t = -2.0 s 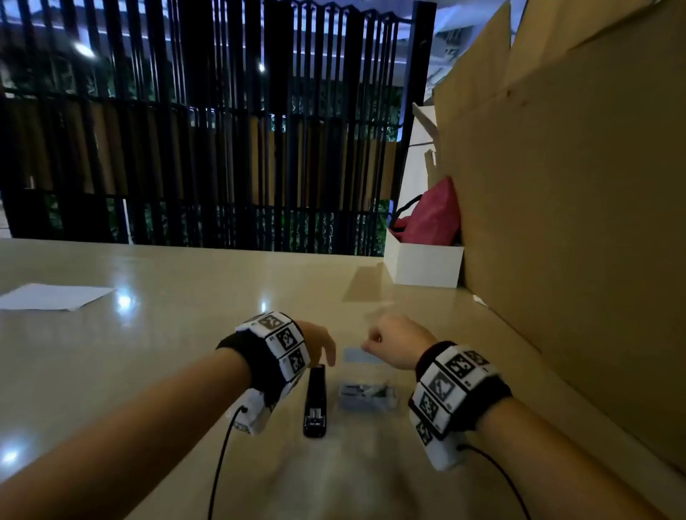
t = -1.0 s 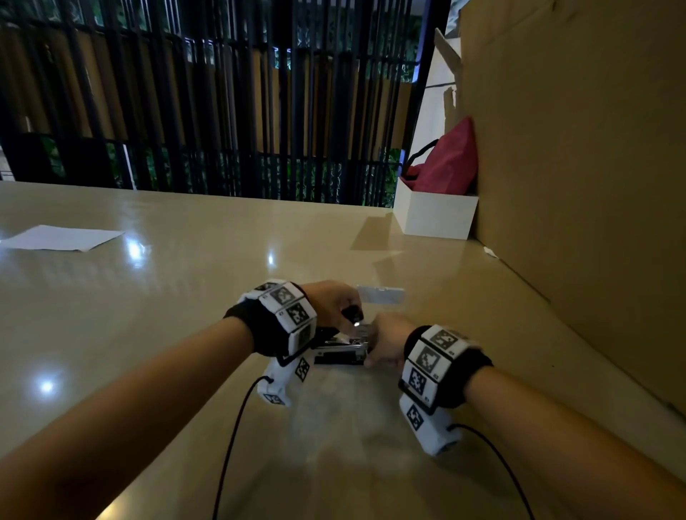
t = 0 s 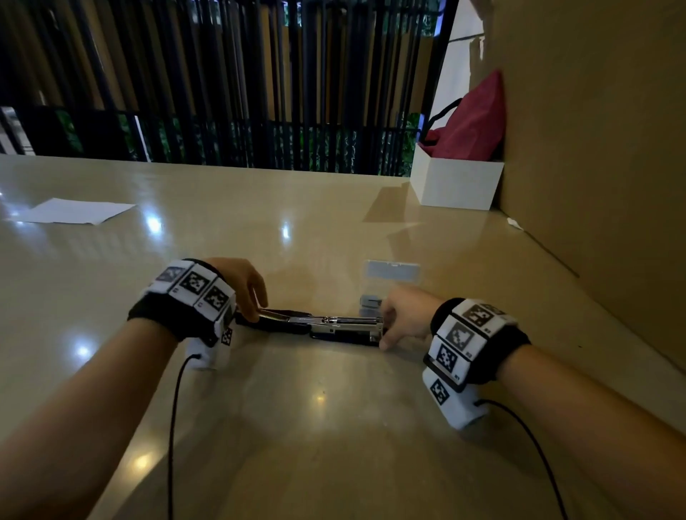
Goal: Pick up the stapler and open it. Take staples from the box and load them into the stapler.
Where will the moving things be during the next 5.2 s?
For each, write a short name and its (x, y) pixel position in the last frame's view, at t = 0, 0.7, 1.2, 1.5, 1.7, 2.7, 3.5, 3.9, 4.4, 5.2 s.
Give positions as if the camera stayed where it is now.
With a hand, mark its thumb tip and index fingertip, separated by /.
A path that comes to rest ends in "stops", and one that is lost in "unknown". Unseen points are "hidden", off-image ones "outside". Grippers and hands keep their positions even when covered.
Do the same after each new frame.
black stapler: (316, 327) (333, 335) (336, 333) (332, 335) (332, 335) (334, 341) (337, 351) (338, 308) (359, 280) (324, 234)
left hand: (255, 319)/(263, 309) (330, 336)/(335, 321) (329, 334)/(333, 322) (328, 336)/(333, 323) (328, 336)/(333, 323) (329, 339)/(335, 325) (315, 358)/(330, 337) (326, 306)/(350, 295) (356, 243)/(352, 221) (322, 197)/(334, 220)
right hand: (377, 345)/(388, 330) (386, 344)/(389, 337) (379, 286)/(377, 291) (369, 300)/(371, 300) (367, 302)/(374, 303) (357, 328)/(359, 324) (372, 351)/(373, 337) (336, 313)/(348, 302) (353, 255)/(343, 279) (397, 294)/(393, 298)

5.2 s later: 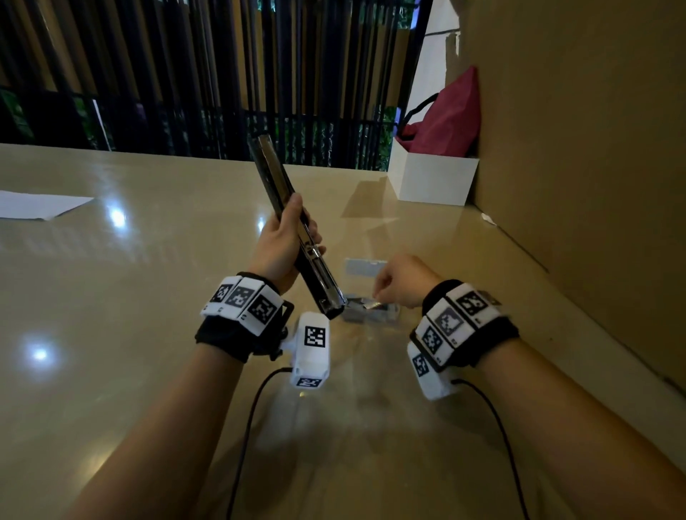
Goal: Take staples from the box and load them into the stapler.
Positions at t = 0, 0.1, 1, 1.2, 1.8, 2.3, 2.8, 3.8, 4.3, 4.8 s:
black stapler: (301, 232) (301, 234) (291, 232) (280, 227) (274, 230) (280, 233) (289, 231) (287, 230) (284, 235) (278, 244)
strip of staples: (371, 305) (369, 304) (321, 267) (317, 264) (310, 265) (319, 276) (325, 279) (323, 282) stops
left hand: (299, 194)/(311, 218) (300, 196)/(310, 220) (285, 198)/(297, 220) (271, 194)/(285, 215) (266, 195)/(279, 216) (269, 196)/(283, 218) (278, 191)/(294, 215) (275, 187)/(292, 211) (272, 193)/(286, 215) (264, 205)/(281, 225)
right hand: (376, 293)/(373, 296) (372, 293)/(370, 297) (323, 273)/(324, 270) (318, 269)/(316, 263) (312, 267)/(314, 266) (344, 234)/(333, 229) (324, 250)/(312, 239) (308, 269)/(303, 260) (351, 220)/(340, 220) (386, 287)/(382, 295)

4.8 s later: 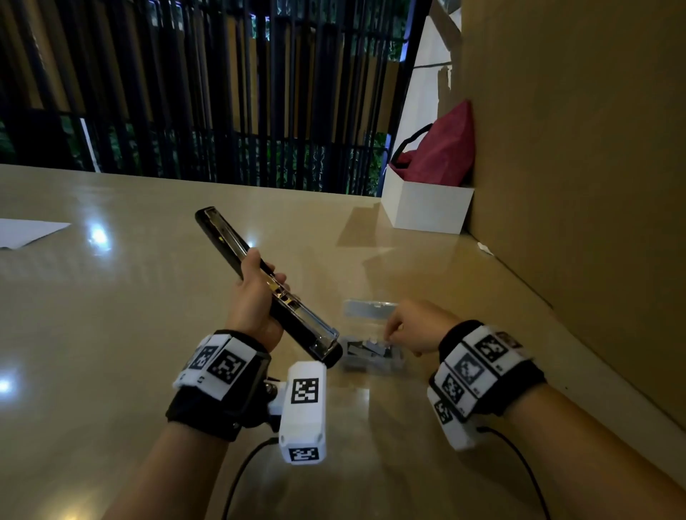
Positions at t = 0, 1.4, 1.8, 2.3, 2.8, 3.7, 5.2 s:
black stapler: (272, 287) (276, 285) (275, 284) (311, 308) (302, 292) (313, 294) (281, 277)
strip of staples: (316, 331) (320, 327) (321, 326) (333, 358) (328, 352) (333, 354) hidden
short strip of staples: hidden hidden (379, 334) (337, 285) (330, 274) (337, 279) (332, 310)
left hand: (257, 244)/(275, 266) (259, 240)/(278, 262) (259, 241)/(278, 262) (333, 269)/(334, 283) (332, 270)/(319, 281) (317, 247)/(326, 276) (253, 239)/(284, 252)
right hand: (390, 332)/(385, 339) (376, 340)/(366, 339) (378, 332)/(380, 328) (337, 289)/(342, 286) (329, 271)/(329, 273) (335, 278)/(331, 281) (319, 314)/(314, 308)

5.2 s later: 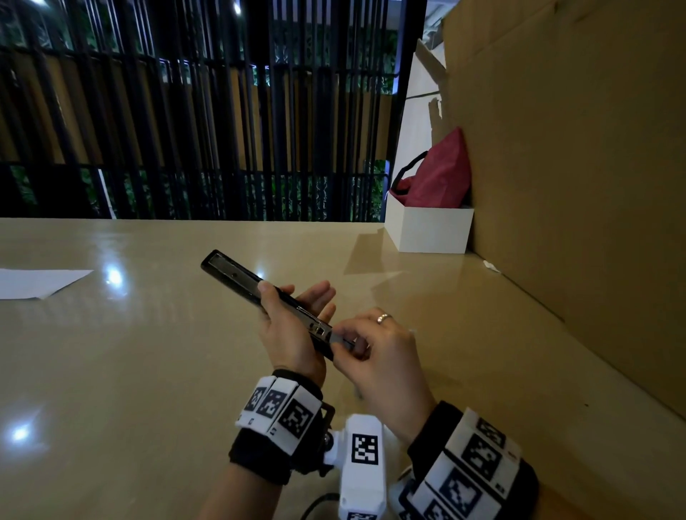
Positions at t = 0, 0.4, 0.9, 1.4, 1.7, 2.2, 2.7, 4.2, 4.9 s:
black stapler: (295, 311) (291, 318) (294, 320) (306, 324) (308, 325) (301, 330) (300, 334) (285, 336) (289, 333)
strip of staples: hidden hidden (365, 361) (367, 379) (363, 383) (359, 377) (358, 373) (336, 365) (343, 364)
short strip of staples: (345, 340) (342, 341) (334, 340) (337, 350) (337, 351) (329, 347) (335, 351) (345, 319) hidden
left hand: (267, 277)/(296, 287) (264, 284)/(292, 295) (257, 284)/(291, 294) (274, 281)/(303, 297) (279, 278)/(307, 296) (268, 284)/(293, 300) (267, 289)/(292, 305) (256, 294)/(280, 312) (263, 290)/(285, 307)
right hand: (332, 344)/(328, 339) (330, 338)/(328, 338) (321, 345)/(328, 335) (326, 352)/(332, 355) (328, 356)/(333, 360) (321, 348)/(330, 359) (335, 360)/(330, 365) (345, 314)/(344, 316) (395, 365)/(396, 364)

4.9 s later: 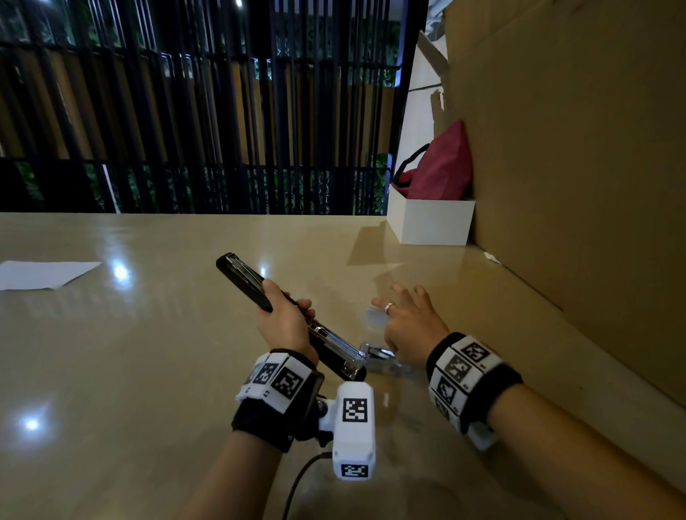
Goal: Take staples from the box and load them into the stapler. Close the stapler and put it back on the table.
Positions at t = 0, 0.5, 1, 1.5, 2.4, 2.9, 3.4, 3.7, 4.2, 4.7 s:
black stapler: (294, 318) (292, 309) (318, 297) (358, 293) (351, 303) (328, 322) (338, 337) (336, 342) (341, 377) (343, 377)
strip of staples: (345, 347) (354, 317) (369, 296) hidden hidden hidden hidden hidden hidden hidden
left hand: (269, 278)/(290, 293) (256, 278)/(280, 285) (297, 262)/(312, 269) (358, 298)/(353, 268) (336, 311)/(337, 281) (323, 330)/(317, 307) (349, 340)/(320, 328) (324, 347)/(315, 327) (329, 348)/(347, 349) (335, 339)/(357, 344)
right hand: (395, 350)/(396, 349) (340, 340)/(334, 307) (363, 323)/(366, 282) (372, 321)/(371, 277) (378, 292)/(366, 294) (382, 348)/(387, 350) (403, 366)/(410, 360) (417, 369)/(425, 363) stops

